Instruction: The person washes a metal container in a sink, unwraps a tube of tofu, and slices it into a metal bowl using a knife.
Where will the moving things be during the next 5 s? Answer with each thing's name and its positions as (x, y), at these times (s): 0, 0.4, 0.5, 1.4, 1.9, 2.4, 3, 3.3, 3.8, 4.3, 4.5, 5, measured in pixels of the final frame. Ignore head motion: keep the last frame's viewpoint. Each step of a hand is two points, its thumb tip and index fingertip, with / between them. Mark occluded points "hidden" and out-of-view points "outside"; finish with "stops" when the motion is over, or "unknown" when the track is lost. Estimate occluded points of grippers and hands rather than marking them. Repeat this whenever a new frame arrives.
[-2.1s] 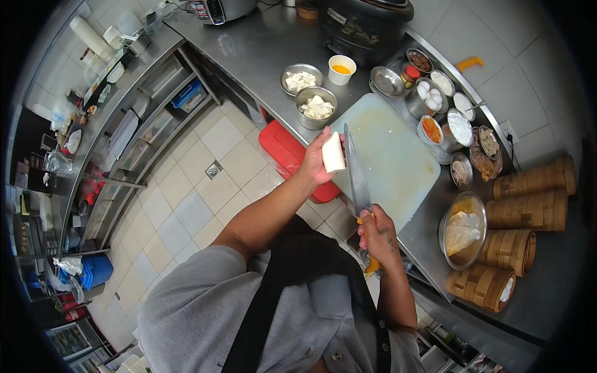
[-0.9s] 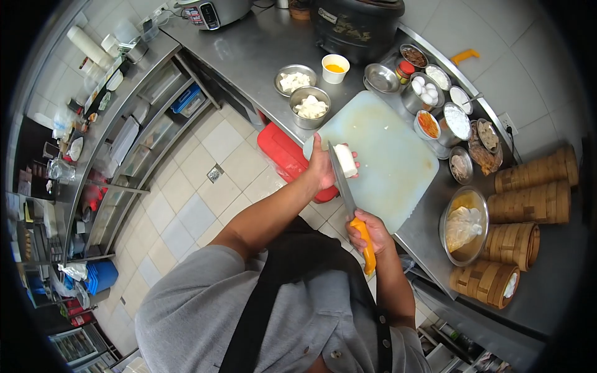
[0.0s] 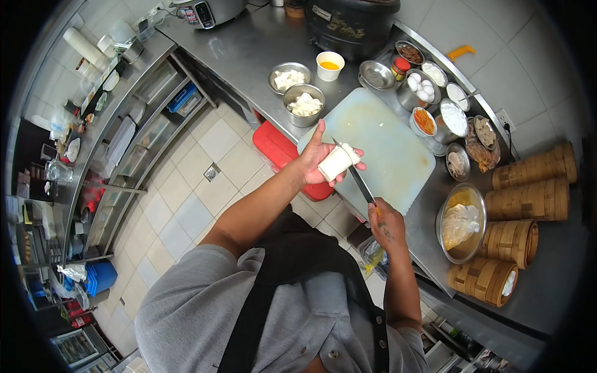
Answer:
knife with orange handle: (368, 194) (368, 192) (367, 194) (370, 202) (388, 177) (391, 163) (393, 170) stops
white tofu piece: (338, 162) (333, 161) (334, 160) (348, 169) (305, 106) hidden hidden hidden hidden hidden hidden hidden
shallow metal bowl: (290, 78) (290, 78) (290, 78) (290, 78) (290, 78) (290, 78) (291, 81) (297, 69) (321, 85) (314, 88) (318, 85) (340, 84)
left hand: (317, 118)/(361, 153) (311, 118)/(356, 148) (309, 117)/(356, 147) (320, 128)/(368, 155) (317, 102)/(320, 95) (296, 77)/(299, 74) (271, 75)/(273, 73) (273, 59)/(278, 56) (288, 71)/(292, 66) (288, 79)/(292, 76) (288, 81)/(291, 76) (279, 80)/(281, 75)
right hand: (373, 206)/(374, 205) (376, 206)/(377, 205) (375, 208)/(377, 207) (382, 216)/(383, 217) (392, 193)/(390, 194) (386, 170)/(395, 167) (348, 129)/(358, 127) (325, 90)/(331, 93) (330, 88)/(332, 89) (324, 88)/(331, 78) (325, 84)/(331, 72) (345, 90)/(340, 92)

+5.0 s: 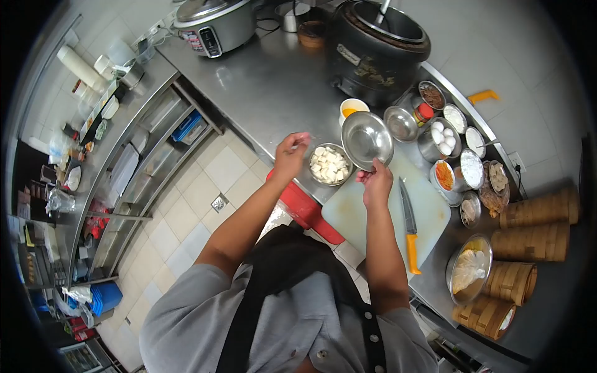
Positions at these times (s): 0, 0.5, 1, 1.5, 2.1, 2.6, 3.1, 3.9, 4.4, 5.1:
knife with orange handle: (410, 225) (410, 225) (411, 224) (396, 215) (390, 219) (401, 222) (433, 253) (355, 243) (336, 235) (382, 305)
shallow metal bowl: (367, 141) (402, 127) stops
deep metal bowl of tofu cubes: (329, 164) (329, 164) (329, 164) (321, 149) stops
left hand: (306, 143)/(306, 136) (300, 159)/(300, 157) (310, 161)/(308, 161) (293, 143)/(292, 144) (301, 167)/(300, 169) (319, 181)/(320, 182) (337, 198)/(339, 194) (341, 217)/(352, 188) (349, 219)/(365, 185) (391, 261)/(411, 253)
right hand: (376, 159)/(370, 159) (400, 150)/(394, 149) (411, 247)/(423, 234) (402, 231)/(406, 223) (404, 219)/(410, 222) (413, 223)/(416, 228) (433, 256)/(433, 265) (353, 245)/(348, 259) (340, 241)/(325, 251) (376, 312)/(386, 308)

